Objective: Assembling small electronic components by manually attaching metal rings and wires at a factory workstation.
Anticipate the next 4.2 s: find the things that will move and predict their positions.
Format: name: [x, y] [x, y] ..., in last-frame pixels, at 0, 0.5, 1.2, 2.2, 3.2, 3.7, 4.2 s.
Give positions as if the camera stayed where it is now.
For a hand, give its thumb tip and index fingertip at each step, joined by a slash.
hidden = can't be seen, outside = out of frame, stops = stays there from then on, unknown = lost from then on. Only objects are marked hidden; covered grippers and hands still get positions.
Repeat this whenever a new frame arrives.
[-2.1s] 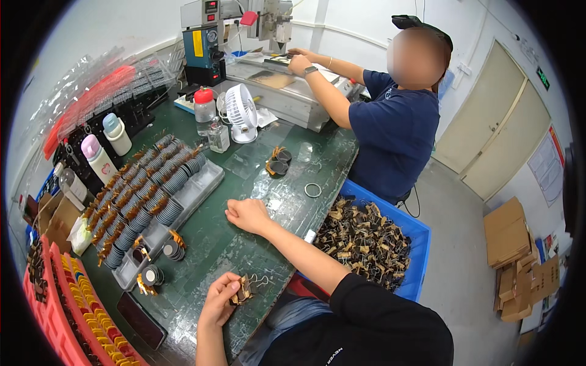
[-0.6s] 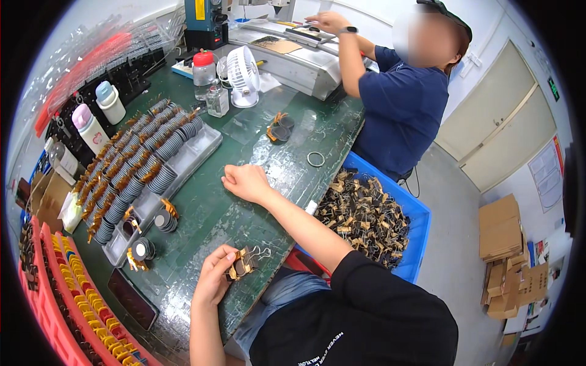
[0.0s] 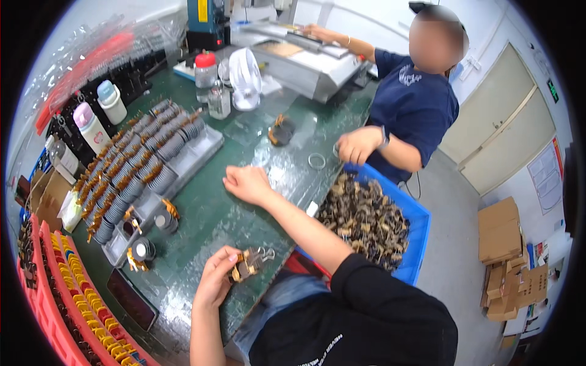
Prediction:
metal ring: [317, 161] [317, 161] [317, 161] [317, 161] [229, 251] [204, 246] [222, 245]
dark disc with orange ribbon cable: [163, 220] [163, 220] [163, 220] [163, 220] [163, 220] [165, 220] [221, 228]
right hand: [227, 182]/[237, 183] [228, 180]/[237, 181] [230, 177]/[245, 176] [226, 187]/[236, 185] [230, 260]/[209, 234] [176, 221]/[166, 208] [229, 226]/[222, 222]

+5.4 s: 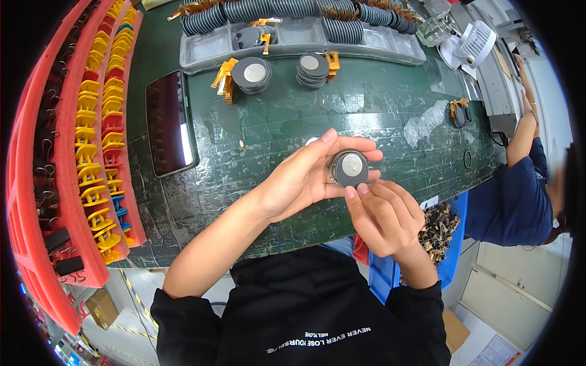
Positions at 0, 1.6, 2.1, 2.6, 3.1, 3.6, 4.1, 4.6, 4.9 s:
metal ring: [347, 168] [342, 167] [333, 159] [308, 148] [279, 141] [279, 142] [280, 144] [298, 155] [296, 153]
dark disc with orange ribbon cable: [351, 168] [349, 166] [346, 164] [324, 155] [286, 144] [287, 145] [289, 148] [310, 161] [305, 158]
left hand: [330, 122]/[373, 144] [350, 162]/[373, 147] [347, 162]/[365, 138] [319, 129]/[354, 120] [289, 110]/[319, 120] [293, 104]/[322, 120] [297, 111]/[324, 125] [297, 100]/[349, 134] [293, 98]/[349, 131]
right hand: [357, 192]/[359, 196] [357, 199]/[351, 186] [347, 178]/[358, 175] [326, 183]/[342, 176] [348, 175]/[365, 154] [357, 172]/[359, 161] [360, 159]/[362, 155] [337, 173]/[344, 165] [319, 179]/[322, 173]

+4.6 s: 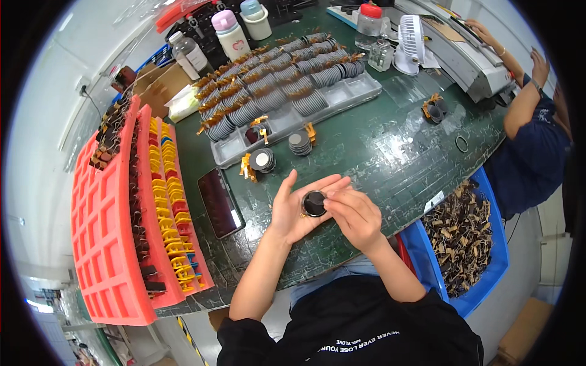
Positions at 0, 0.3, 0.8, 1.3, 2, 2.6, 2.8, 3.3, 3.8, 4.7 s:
metal ring: [314, 204] [311, 203] [312, 202] [309, 203] [322, 200] [324, 186] [323, 191] [318, 190] [323, 193] [330, 198]
dark disc with orange ribbon cable: [314, 203] [311, 202] [312, 201] [309, 202] [323, 201] [326, 185] [323, 190] [318, 190] [323, 193] [330, 198]
left hand: [292, 167]/[339, 176] [289, 167]/[337, 174] [292, 166]/[339, 173] [290, 171]/[336, 176] [295, 174]/[337, 178] [314, 183]/[316, 186] [313, 181]/[315, 187] [308, 177]/[315, 179] [320, 186]/[321, 175] [330, 196]/[328, 180]
right hand: [336, 205]/[335, 198] [326, 214]/[324, 209] [328, 217]/[325, 209] [318, 218]/[319, 209] [331, 204]/[336, 195] [336, 196]/[339, 187] [338, 196]/[336, 190] [334, 194]/[335, 192] [337, 193]/[340, 194] [344, 328]/[336, 335]

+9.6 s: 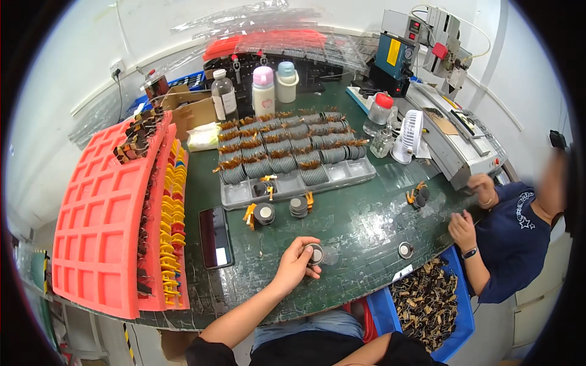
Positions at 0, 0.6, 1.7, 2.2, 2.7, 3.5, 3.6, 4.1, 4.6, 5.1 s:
metal ring: [313, 253] [308, 253] [308, 250] [302, 247] [301, 243] [305, 247] [302, 246] [307, 249] [310, 248] [317, 250]
dark disc with orange ribbon cable: [313, 253] [308, 253] [308, 250] [302, 247] [301, 243] [305, 247] [302, 246] [307, 249] [310, 248] [317, 250]
black binder clip with taped jaws: hidden hidden hidden hidden hidden hidden hidden [427, 269] [427, 264] [364, 240]
left hand: [311, 246]/[318, 241] [307, 244]/[314, 241] [311, 248]/[308, 235] [307, 243]/[302, 236] [305, 240]/[301, 232] [308, 243]/[304, 234] [307, 243]/[302, 234] [311, 246]/[306, 236] [315, 247]/[311, 236] [321, 250]/[317, 239]
right hand: outside outside [353, 251]/[358, 250] [397, 279]/[398, 278] [417, 282]/[418, 282] [403, 304]/[409, 295] [406, 298]/[411, 292] [426, 274]/[430, 269] [429, 270]/[432, 263] [362, 254]/[374, 231]

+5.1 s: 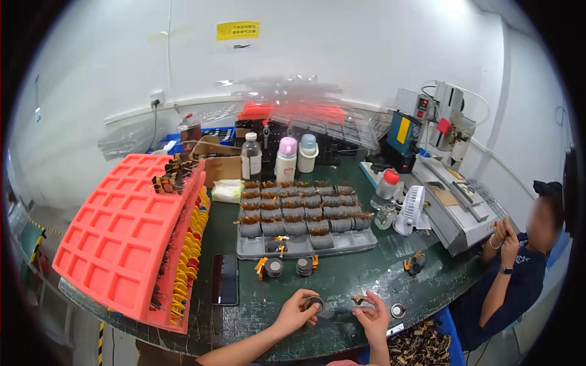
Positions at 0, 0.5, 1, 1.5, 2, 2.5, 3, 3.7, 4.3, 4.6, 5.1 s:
metal ring: [314, 305] [318, 313] [316, 305] [320, 310] [320, 318] [312, 318] [305, 304] [301, 298] [320, 324] [322, 327] [328, 322]
dark disc with orange ribbon cable: [314, 305] [318, 313] [316, 306] [320, 311] [320, 318] [312, 319] [305, 304] [301, 298] [320, 323] [321, 325] [328, 321]
black binder clip with taped jaws: [359, 300] [356, 307] [356, 306] [344, 314] [335, 322] [322, 318] [308, 316] [304, 309] [310, 322] [309, 323] [313, 320]
black binder clip with taped jaws: hidden hidden hidden hidden hidden hidden hidden [430, 330] [347, 332] [335, 324] [346, 320]
left hand: [318, 305]/[315, 296] [323, 313]/[322, 303] [314, 303]/[318, 297] [318, 307]/[321, 298] [322, 315]/[323, 308] [316, 314]/[317, 308] [313, 305]/[309, 288] [303, 303]/[304, 294] [320, 330]/[328, 324] [323, 333]/[330, 324] [327, 330]/[329, 316]
right hand: [355, 311]/[368, 293] [357, 315]/[367, 297] [357, 316]/[369, 297] [350, 320]/[355, 309] [344, 324]/[348, 320] [333, 331]/[337, 320] [431, 325]/[431, 323] [429, 330]/[427, 334] [358, 333]/[357, 330] [345, 329]/[344, 323] [356, 324]/[359, 313]

